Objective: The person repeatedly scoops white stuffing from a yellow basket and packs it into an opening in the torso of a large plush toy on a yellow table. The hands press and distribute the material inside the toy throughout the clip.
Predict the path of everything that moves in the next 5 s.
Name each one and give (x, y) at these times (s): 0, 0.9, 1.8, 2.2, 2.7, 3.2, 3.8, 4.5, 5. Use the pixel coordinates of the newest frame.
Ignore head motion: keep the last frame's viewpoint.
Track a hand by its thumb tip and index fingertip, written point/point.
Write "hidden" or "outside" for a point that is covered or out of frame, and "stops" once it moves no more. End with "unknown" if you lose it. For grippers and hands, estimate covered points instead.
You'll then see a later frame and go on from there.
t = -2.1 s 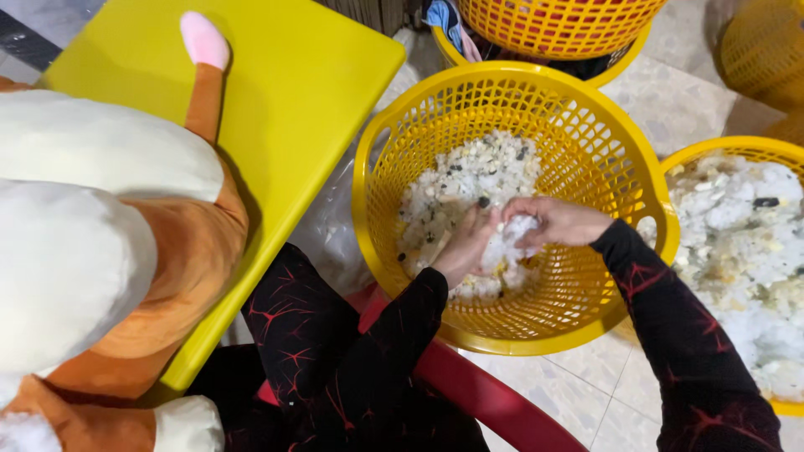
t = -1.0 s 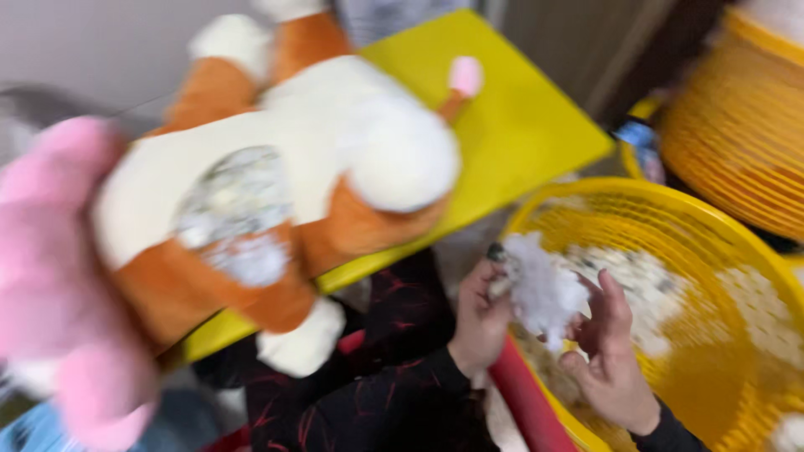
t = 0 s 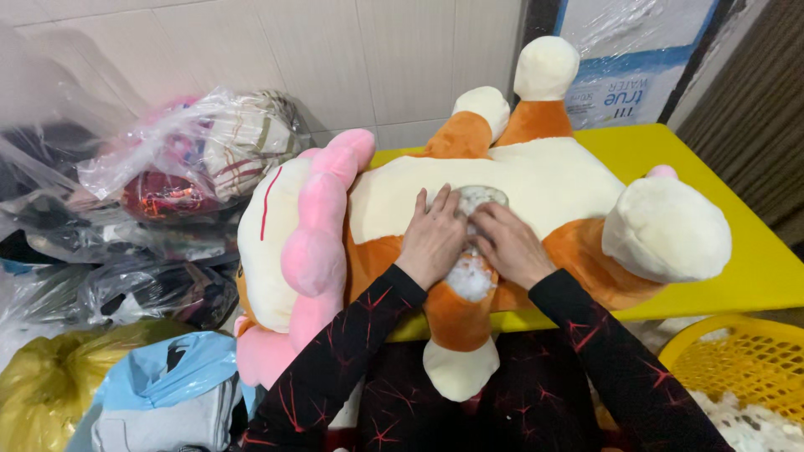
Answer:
orange and cream plush lion with pink mane: (459, 220) (457, 223) (454, 221) (458, 220) (456, 220) (375, 208) stops
left hand: (461, 235)/(460, 210) (436, 274)/(449, 228) (412, 265)/(412, 255) (447, 258)/(451, 230) (466, 248)/(457, 229) (639, 363)/(651, 345) outside outside outside
right hand: (475, 239)/(474, 217) (511, 280)/(481, 215) (502, 261)/(507, 243) (487, 239)/(482, 214) (478, 238)/(477, 217) outside outside outside outside

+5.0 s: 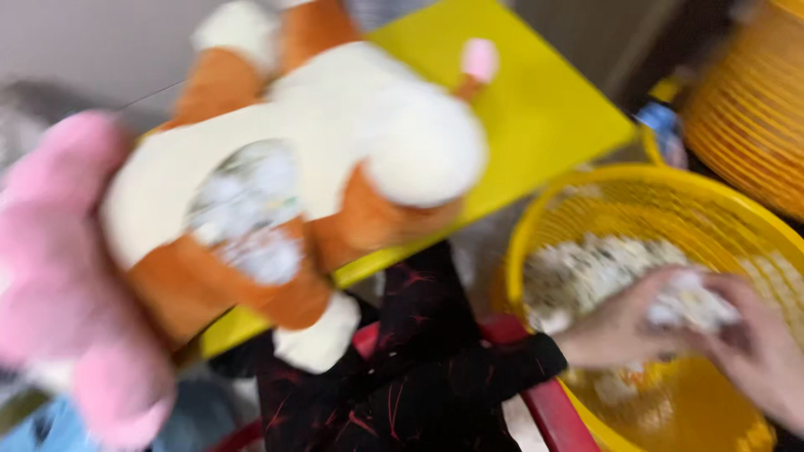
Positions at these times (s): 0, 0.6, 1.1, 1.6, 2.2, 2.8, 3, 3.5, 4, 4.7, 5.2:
orange and cream plush lion with pink mane: (239, 207) (239, 207) (228, 180) (248, 184) (273, 164) (245, 165) (266, 165) (254, 170) (276, 170) (255, 171) (273, 149)
clump of white stuffing: (690, 304) (262, 156) (252, 169) (281, 171) hidden hidden hidden hidden hidden hidden hidden
left hand: (689, 330)/(681, 271) (256, 148)/(238, 121) (210, 201)/(164, 149) (278, 180)/(271, 153) (328, 205)/(299, 167) (293, 206)/(279, 156) (308, 200)/(300, 157) (284, 211)/(280, 160) (266, 225)/(278, 179) (274, 199)/(235, 125) (222, 119)/(171, 48)
right hand: (680, 330)/(690, 284) (281, 178)/(265, 128) (321, 151)/(302, 96) (322, 173)/(300, 135) (316, 184)/(310, 145) (320, 150)/(306, 122) (296, 161)/(286, 131) (312, 193)/(297, 145) (361, 209)/(315, 156) (326, 155)/(296, 120) (316, 103)/(296, 44)

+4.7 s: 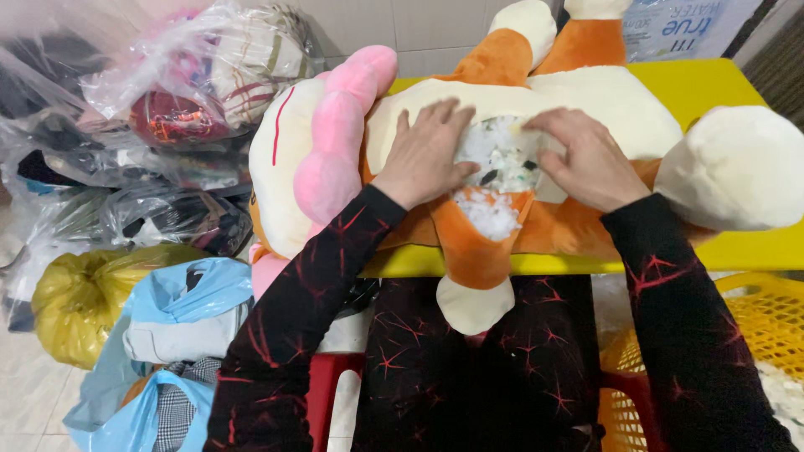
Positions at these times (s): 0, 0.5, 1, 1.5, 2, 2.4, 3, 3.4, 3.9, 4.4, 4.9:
orange and cream plush lion with pink mane: (484, 153) (479, 143) (479, 146) (485, 147) (483, 147) (493, 154) (402, 147) stops
clump of white stuffing: hidden hidden hidden hidden hidden hidden hidden hidden (706, 451) outside outside
left hand: (472, 183)/(471, 111) (439, 103)/(444, 34) (466, 166)/(478, 129) (482, 150)/(474, 131) (481, 146)/(467, 127) (482, 169)/(489, 146) (789, 440)/(795, 429) outside (724, 451)/(719, 445) outside outside
right hand: (538, 163)/(525, 125) (519, 118)/(532, 64) (534, 155)/(517, 121) (503, 155)/(501, 128) (515, 146)/(516, 139) (576, 201)/(560, 171) outside outside (682, 451)/(680, 436) outside outside

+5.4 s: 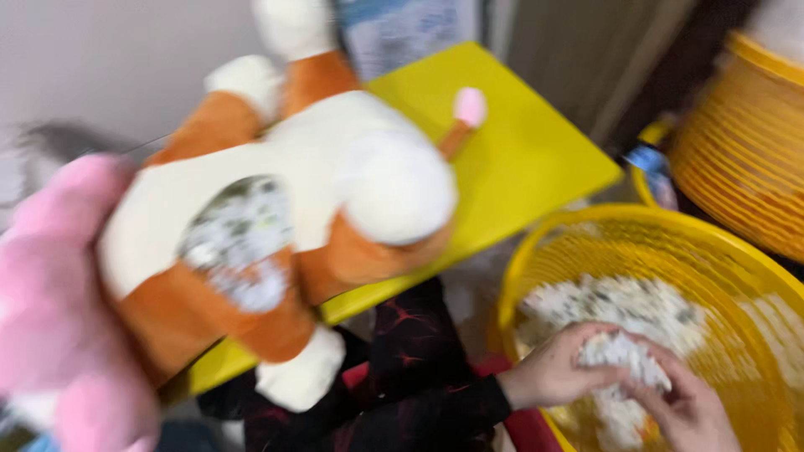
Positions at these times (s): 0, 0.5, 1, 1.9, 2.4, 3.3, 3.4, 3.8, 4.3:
orange and cream plush lion with pink mane: (232, 239) (232, 239) (300, 200) (302, 201) (321, 186) (272, 212) (267, 213) (291, 203) (291, 203)
clump of white stuffing: (622, 367) (267, 224) (258, 207) (275, 207) hidden hidden hidden hidden hidden
left hand: (618, 370)/(614, 329) (257, 262)/(237, 229) (254, 268)/(248, 219) (274, 242)/(273, 215) (276, 212)/(261, 185) (325, 254)/(319, 225) (332, 251)/(315, 225) (556, 357)/(554, 322) (617, 382)/(614, 365)
right hand: (627, 382)/(630, 343) (320, 259)/(292, 219) (290, 238)/(265, 197) (293, 198)/(267, 183) (279, 192)/(308, 170) (519, 348)/(497, 326) (557, 358)/(540, 333) (660, 391)/(659, 370) (592, 375)/(601, 330)

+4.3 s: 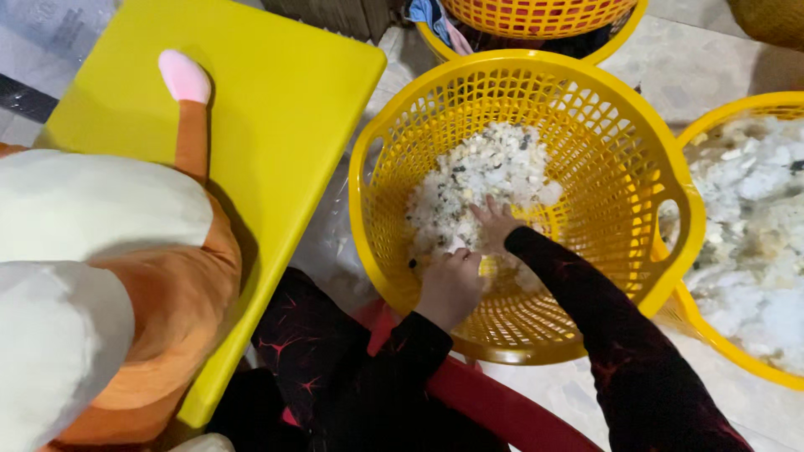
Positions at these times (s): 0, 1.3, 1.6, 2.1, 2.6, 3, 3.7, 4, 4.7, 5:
orange and cream plush lion with pink mane: (88, 301) (88, 301) (88, 301) (88, 301) (78, 316) (67, 309) (102, 285) (79, 293) (91, 275) (105, 270)
clump of white stuffing: (480, 234) (495, 229) (427, 299) outside outside outside outside hidden hidden hidden
left hand: (486, 281)/(478, 266) (478, 249)/(472, 223) (399, 340)/(384, 289) outside outside outside outside outside outside outside
right hand: (486, 252)/(473, 209) (528, 257)/(523, 191) (494, 278)/(472, 216) outside outside outside outside outside outside outside

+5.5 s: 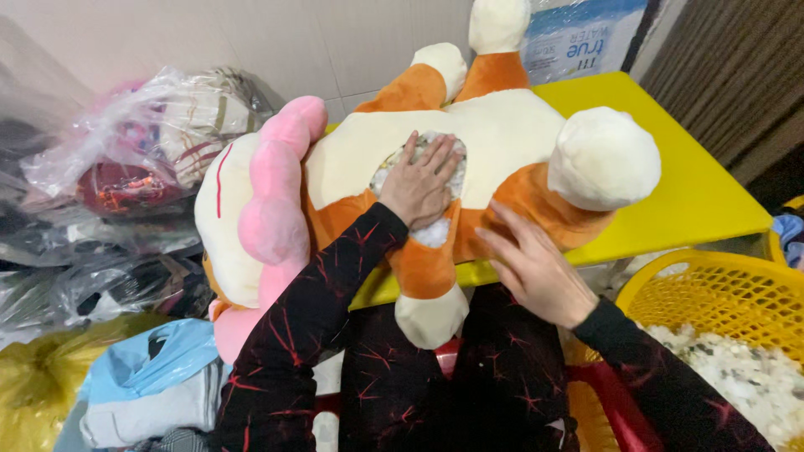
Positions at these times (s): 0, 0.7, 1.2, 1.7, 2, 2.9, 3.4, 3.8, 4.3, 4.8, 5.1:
orange and cream plush lion with pink mane: (415, 176) (376, 177) (376, 177) (376, 177) (376, 177) (376, 177) (376, 177) (423, 175) (425, 181) (423, 180) (418, 175)
clump of white stuffing: hidden outside outside outside outside (729, 372) (469, 205) (432, 172) (424, 184) hidden hidden
left hand: (442, 189)/(450, 151) (477, 206)/(488, 172) outside outside (744, 438)/(760, 429) (715, 363)/(720, 338) (450, 220)/(458, 193) (418, 204)/(418, 153) (437, 226)/(418, 184) (434, 225)/(409, 184) (431, 224)/(409, 190)
right hand: (497, 263)/(482, 228) (699, 370)/(694, 326) outside outside outside (752, 421)/(790, 360) (489, 233)/(482, 205) (447, 212)/(445, 185) (447, 196)/(439, 182) (433, 208)/(439, 194) (440, 205)/(445, 195)

